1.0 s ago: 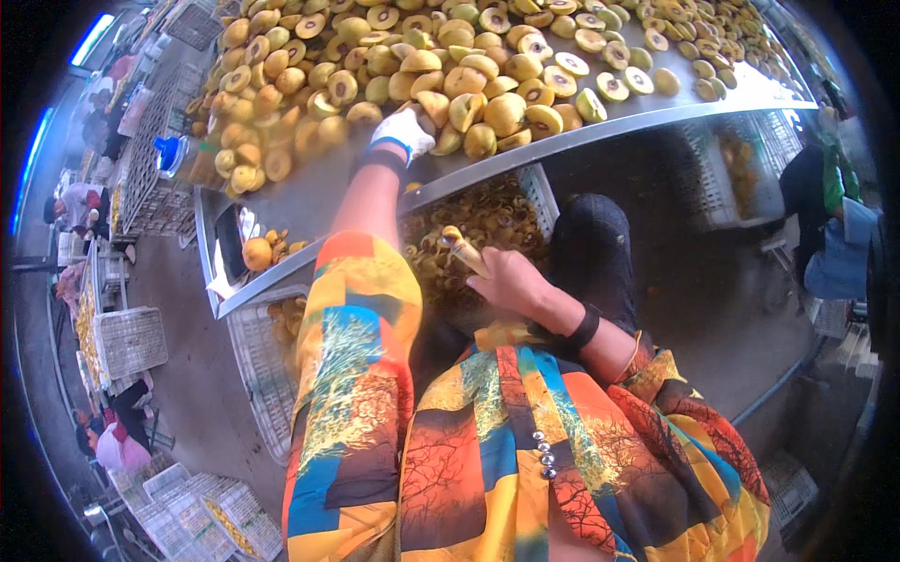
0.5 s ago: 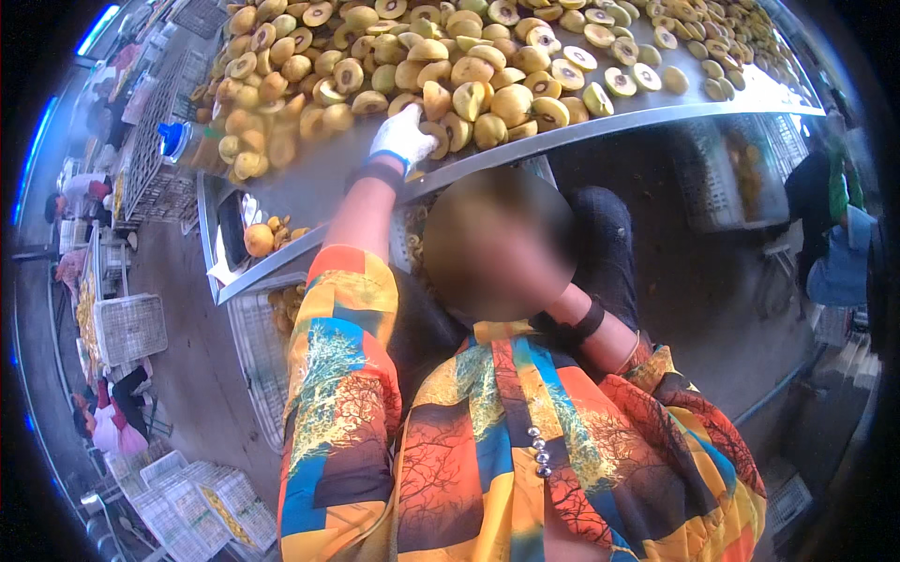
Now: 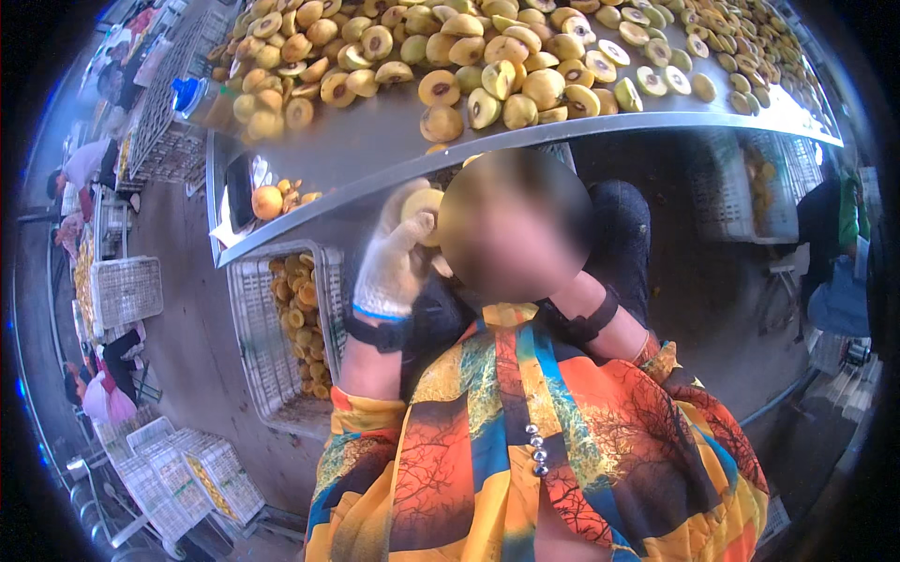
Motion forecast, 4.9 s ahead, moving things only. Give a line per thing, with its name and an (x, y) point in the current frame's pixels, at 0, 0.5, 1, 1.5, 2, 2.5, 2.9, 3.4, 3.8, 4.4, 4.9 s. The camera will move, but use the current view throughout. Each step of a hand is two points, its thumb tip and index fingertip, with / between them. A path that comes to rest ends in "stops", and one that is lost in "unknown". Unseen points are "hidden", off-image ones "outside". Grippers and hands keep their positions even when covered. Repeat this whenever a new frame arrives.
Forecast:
wooden-handled pitting knife: hidden hidden (478, 193) (460, 228) (454, 247) (445, 245) (457, 252) (463, 263) (464, 269) (468, 237) (488, 234)
yellow peach half: (423, 215) (439, 224) (453, 232) (439, 220) (440, 226) (433, 216) (450, 227) (457, 228) (459, 236) (299, 272) hidden
yellow peach half: (442, 124) (442, 124) (442, 124) (442, 124) (442, 124) (442, 124) (442, 124) (442, 124) (442, 124) (442, 124) (424, 148)
left hand: (423, 211)/(424, 184) (444, 216)/(447, 219) (418, 203)/(459, 206) (403, 194)/(419, 190) (421, 187)/(439, 203) (409, 181)/(427, 192) (439, 191)/(454, 203) (444, 191)/(458, 205) (447, 198)/(462, 214) (266, 245)/(294, 243) (455, 128)/(447, 115)
right hand: (474, 225)/(477, 222) (468, 270)/(477, 267) (464, 231)/(472, 211) (463, 257)/(485, 240) (464, 282)/(477, 263) (448, 280)/(459, 274) (451, 290)/(461, 288) (464, 297)/(471, 289) (464, 307)/(471, 304) (475, 275)/(481, 265) (493, 270)/(501, 259)

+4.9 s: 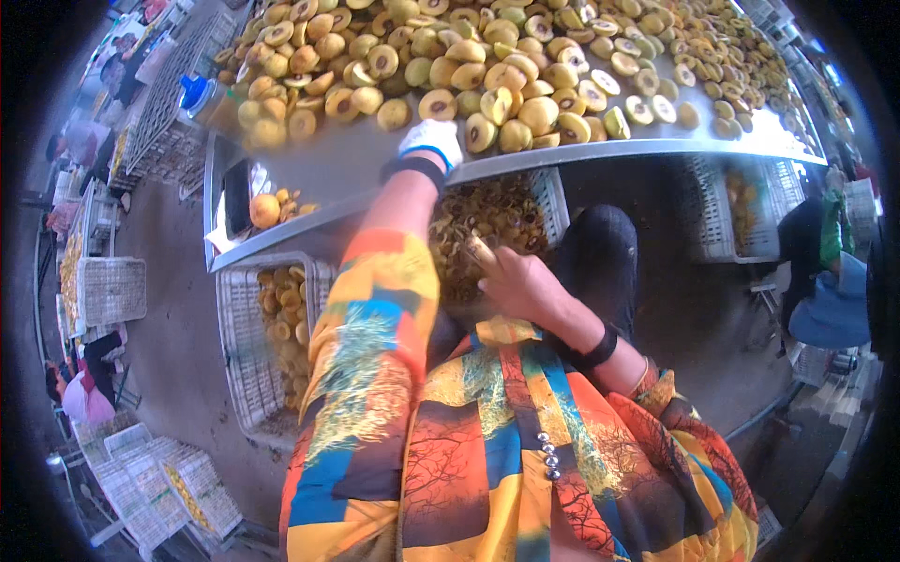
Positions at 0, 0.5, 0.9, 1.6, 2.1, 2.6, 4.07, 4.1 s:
wooden-handled pitting knife: (481, 253) (463, 219) (442, 241) (443, 251) (443, 251) (434, 265) (475, 232) (479, 233)
yellow peach half: (424, 170) (405, 196) (414, 222) (419, 227) (425, 222) (431, 234) hidden hidden
left hand: (454, 150)/(447, 136) (361, 157)/(417, 163) (365, 182)/(430, 190) (367, 197)/(429, 194) (381, 192)/(417, 173) (409, 182)/(441, 209) (388, 179)/(362, 156) (433, 160)/(402, 129)
right hand: (485, 287)/(493, 277) (459, 250)/(480, 232) (448, 274)/(466, 258) (454, 281)/(468, 269) (437, 287)/(457, 280) (434, 299)/(444, 294) (475, 262)/(490, 254) (477, 261)/(492, 253)

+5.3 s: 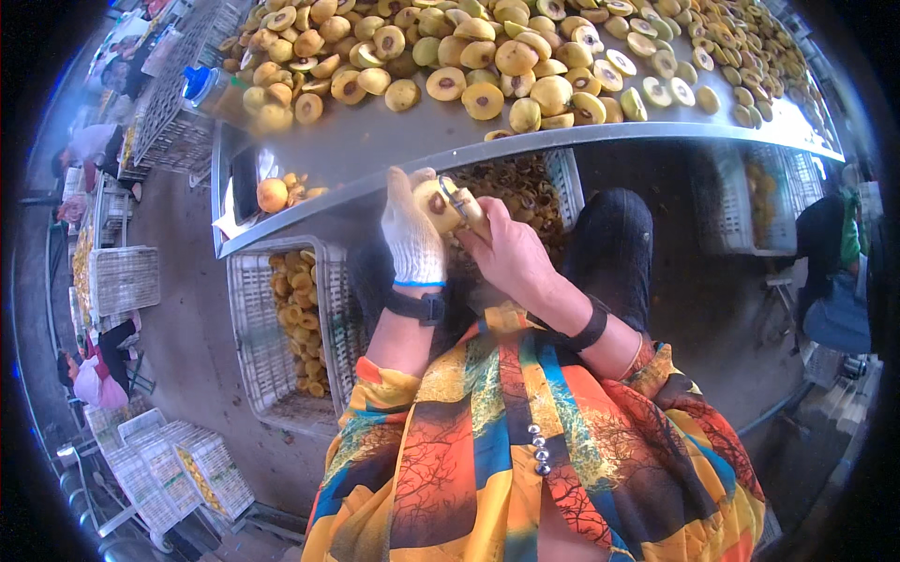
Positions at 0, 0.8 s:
wooden-handled pitting knife: (465, 205) (460, 231)
left hand: (389, 173)/(428, 176) (429, 158)/(449, 184)
right hand: (465, 233)/(483, 207) (465, 260)/(477, 246)

